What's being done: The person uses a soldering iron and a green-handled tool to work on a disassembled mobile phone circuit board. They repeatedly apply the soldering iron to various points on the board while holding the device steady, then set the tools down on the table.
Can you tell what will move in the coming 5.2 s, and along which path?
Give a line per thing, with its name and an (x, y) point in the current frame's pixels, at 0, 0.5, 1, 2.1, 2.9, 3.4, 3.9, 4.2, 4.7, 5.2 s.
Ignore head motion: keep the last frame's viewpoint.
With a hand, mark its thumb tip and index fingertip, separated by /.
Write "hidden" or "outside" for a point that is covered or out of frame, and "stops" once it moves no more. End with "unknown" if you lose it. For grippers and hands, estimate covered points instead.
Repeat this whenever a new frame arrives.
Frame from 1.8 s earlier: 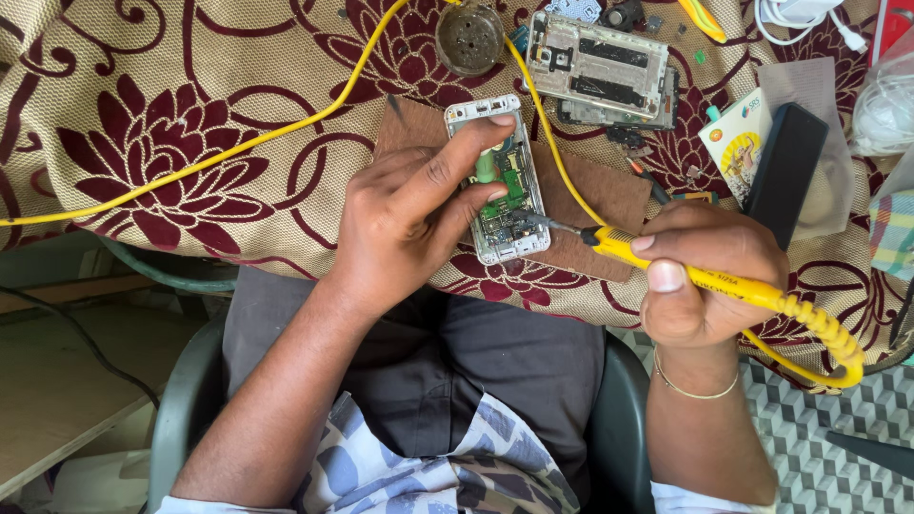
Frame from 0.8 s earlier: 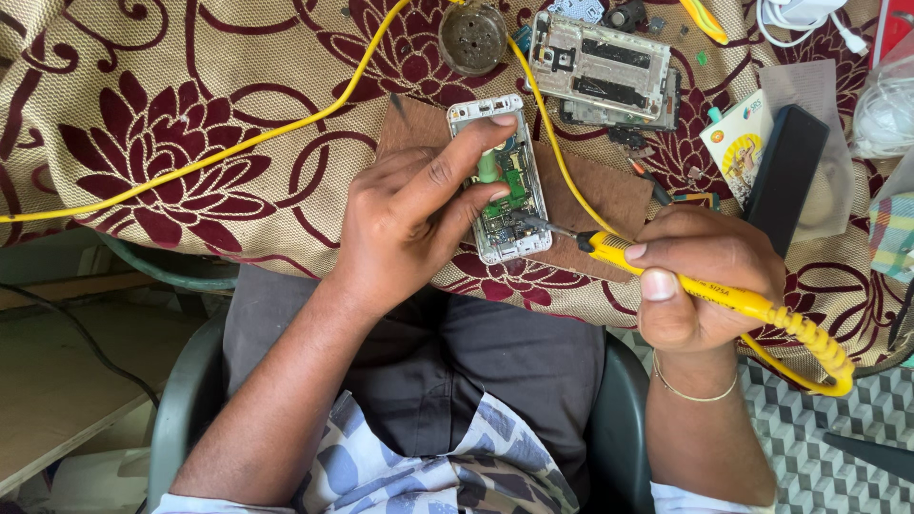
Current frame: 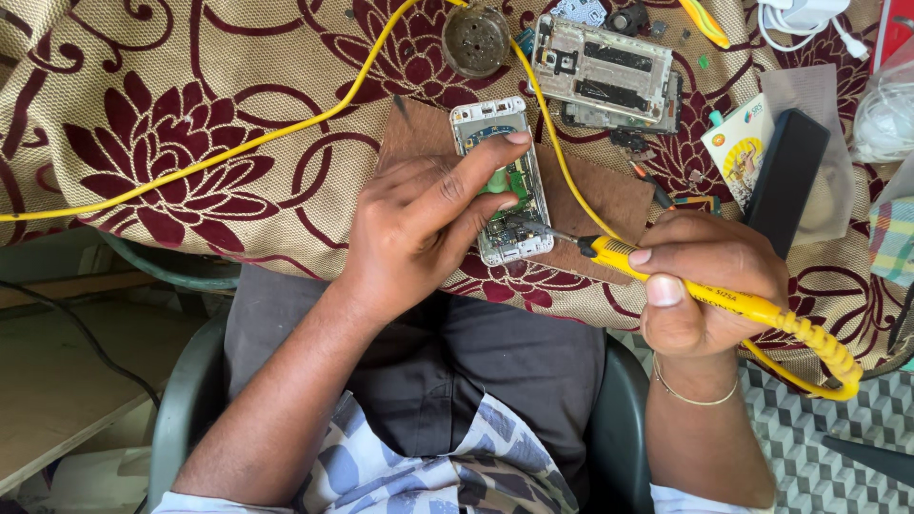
yellow soldering iron: (688, 287) (686, 285) (686, 282) (689, 284) (689, 281) (701, 273) (695, 275) (689, 280) (685, 282) (692, 276)
right hand: (662, 272)/(660, 250) (654, 267)/(653, 246) (656, 264)/(653, 246) (660, 269)/(658, 248) (661, 262)/(656, 247) (677, 254)/(676, 238) (667, 256)/(664, 244) (658, 259)/(656, 244) (658, 260)/(652, 246) (662, 254)/(662, 244)

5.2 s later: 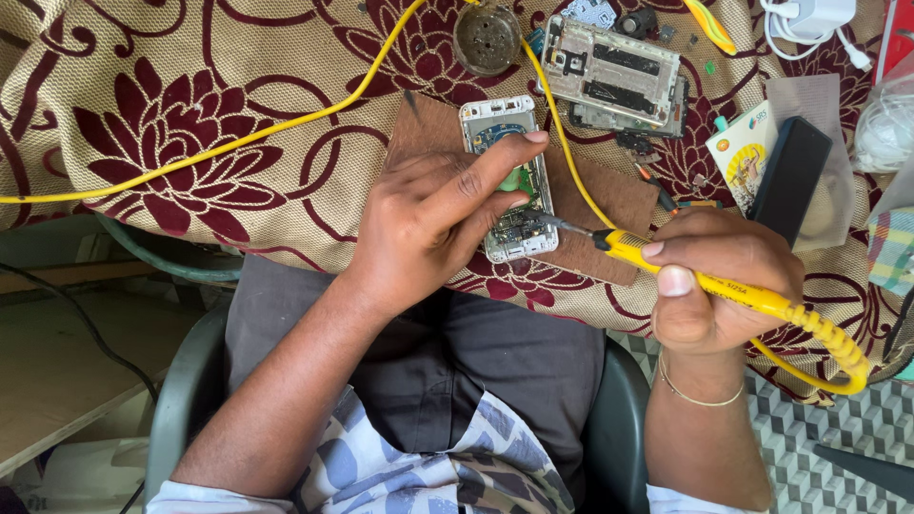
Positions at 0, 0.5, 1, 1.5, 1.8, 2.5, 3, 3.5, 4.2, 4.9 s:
yellow soldering iron: (700, 280) (711, 264) (716, 259) (710, 260) (715, 215) (732, 160) (739, 165) (711, 228) (653, 345) (729, 209)
right hand: (671, 257)/(669, 248) (690, 247)/(687, 235) (698, 244)/(695, 228) (688, 241)/(690, 227) (688, 200)/(706, 213) (729, 123)/(732, 152) (738, 140)/(732, 170) (677, 214)/(699, 210) (591, 314)/(598, 292) (705, 219)/(712, 203)

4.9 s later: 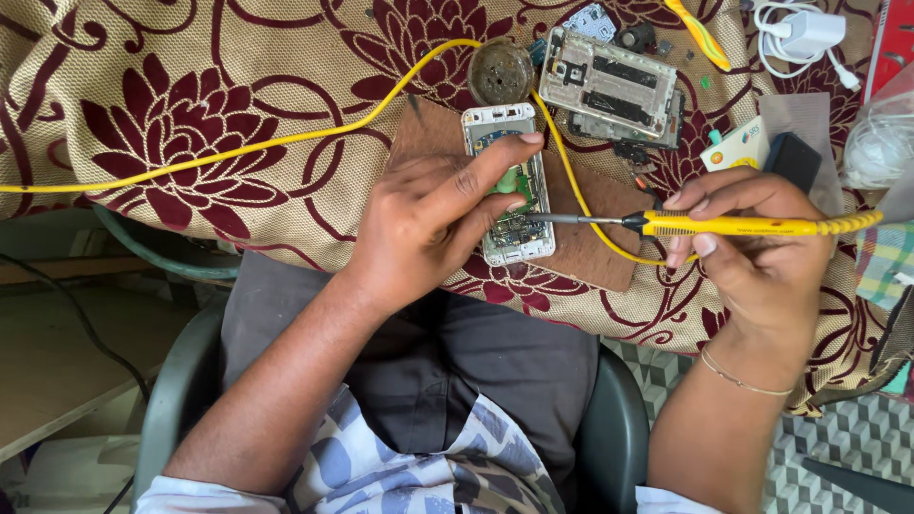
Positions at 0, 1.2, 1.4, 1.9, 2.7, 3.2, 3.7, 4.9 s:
yellow soldering iron: (721, 226) (719, 206) (724, 209) (739, 221) (727, 212) (730, 216) (735, 213) (725, 223)
right hand: (698, 234)/(705, 219) (702, 206)/(707, 197) (706, 206)/(714, 201) (718, 213)/(735, 210) (709, 206)/(721, 200) (710, 211)/(724, 204) (718, 206)/(732, 204) (713, 212)/(727, 207)

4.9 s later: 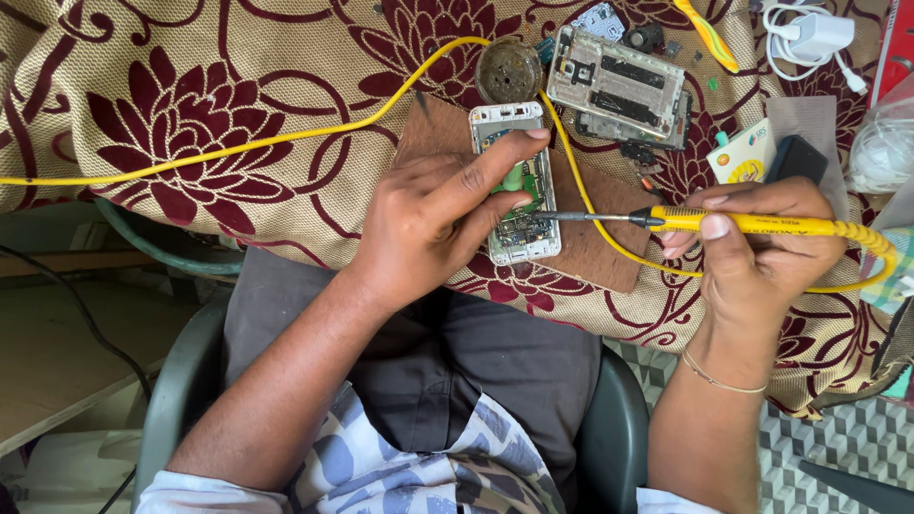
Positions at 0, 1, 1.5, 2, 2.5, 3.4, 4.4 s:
yellow soldering iron: (728, 224) (723, 247) (714, 250) (713, 252) (712, 255) (729, 243) (740, 231)
right hand: (716, 213)/(730, 209) (703, 235)/(728, 227) (691, 239)/(718, 231) (692, 239)/(717, 233) (691, 243)/(715, 234) (707, 231)/(729, 225) (723, 222)/(736, 217)

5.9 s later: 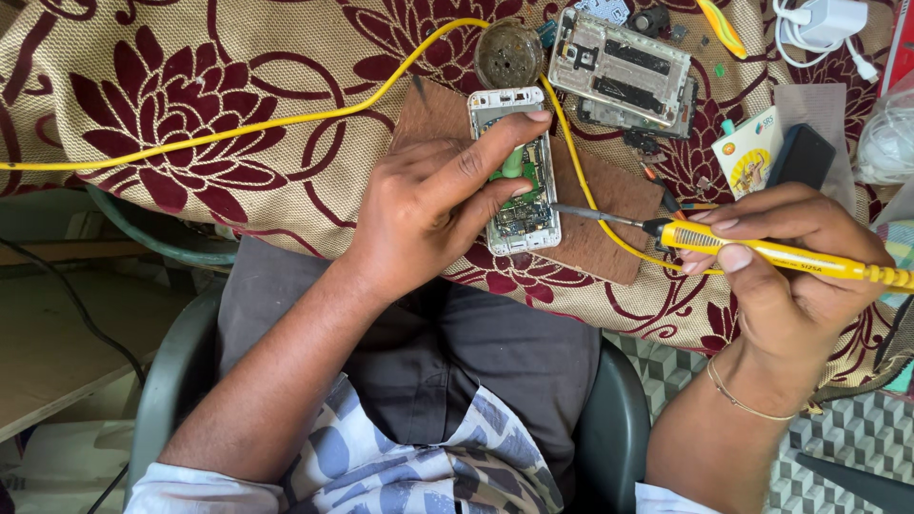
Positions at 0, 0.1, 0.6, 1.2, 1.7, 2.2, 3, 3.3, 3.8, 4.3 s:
yellow soldering iron: (748, 250) (748, 247) (737, 267) (712, 307) (652, 350) (751, 256) (736, 259) (734, 257) (729, 243) (731, 201)
right hand: (735, 240)/(740, 231) (737, 238)/(742, 228) (717, 256)/(719, 241) (665, 281)/(667, 267) (615, 319)/(622, 303) (725, 232)/(725, 229) (714, 239)/(722, 240) (714, 239)/(721, 242) (714, 227)/(720, 230) (732, 184)/(724, 192)

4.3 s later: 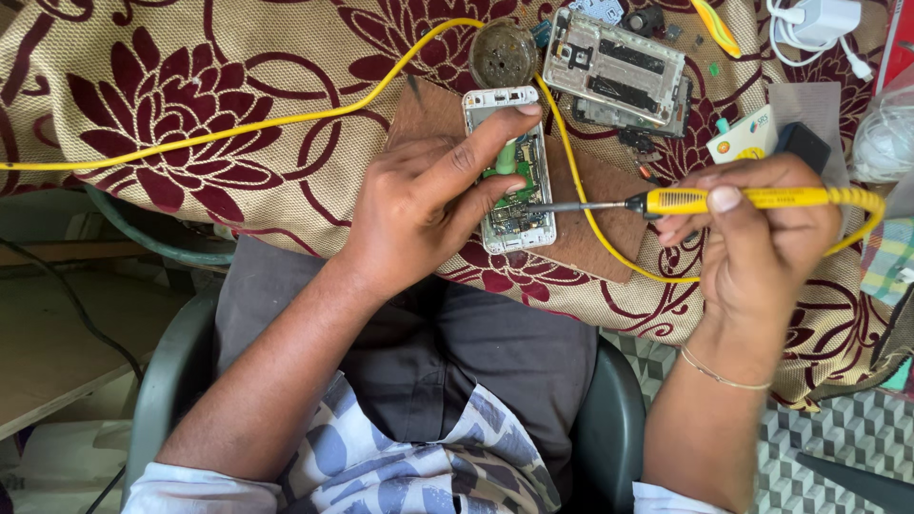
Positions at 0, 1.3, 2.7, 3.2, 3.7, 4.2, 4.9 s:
yellow soldering iron: (725, 200) (734, 211) (728, 238) (733, 260) (732, 190) stops
right hand: (727, 183)/(719, 190) (731, 199)/(729, 202) (716, 226)/(725, 221) (702, 240)/(711, 239) (732, 180)/(731, 184) (733, 186)/(731, 189) (727, 192)/(724, 193)

